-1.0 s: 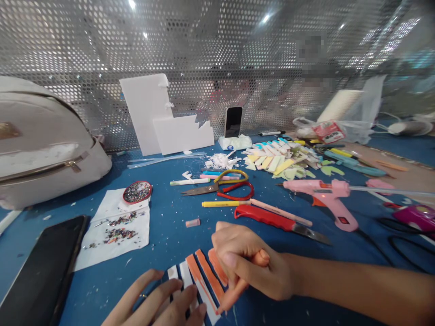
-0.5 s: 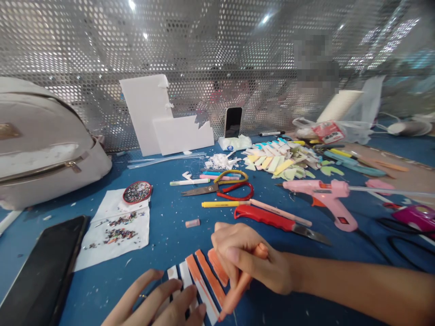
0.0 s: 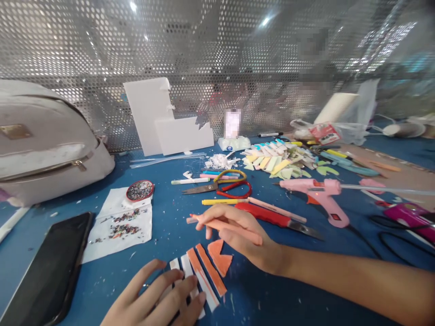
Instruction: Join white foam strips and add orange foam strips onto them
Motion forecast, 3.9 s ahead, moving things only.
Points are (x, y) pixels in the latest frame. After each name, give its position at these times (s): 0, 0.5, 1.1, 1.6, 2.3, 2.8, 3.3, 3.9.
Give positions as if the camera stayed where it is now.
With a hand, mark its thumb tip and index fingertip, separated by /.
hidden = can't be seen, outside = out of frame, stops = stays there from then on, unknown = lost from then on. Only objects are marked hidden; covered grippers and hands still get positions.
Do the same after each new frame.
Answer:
orange marker pen: (228, 228) (247, 250) (219, 247) (228, 261) (242, 277) (238, 271) (229, 259) (218, 244)
left hand: (189, 311)/(202, 297) (184, 323)/(202, 303) outside/(202, 313) outside/(206, 313) outside/(209, 312) outside/(208, 313) outside/(205, 310) outside/(201, 308)
right hand: (221, 231)/(204, 227) (208, 237)/(233, 253) (190, 242)/(214, 254) (195, 257)/(222, 276) (197, 272)/(230, 309) (195, 267)/(223, 306) (195, 255)/(219, 281) (188, 241)/(214, 255)

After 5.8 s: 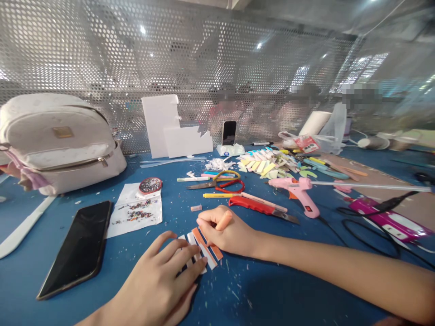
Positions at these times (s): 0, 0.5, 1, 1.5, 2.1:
orange marker pen: (223, 222) (226, 224) (226, 225) (237, 227) (242, 218)
right hand: (198, 222)/(218, 231) (199, 223)/(220, 232) (200, 226)/(220, 236) (206, 222)/(231, 234) (214, 214)/(224, 218)

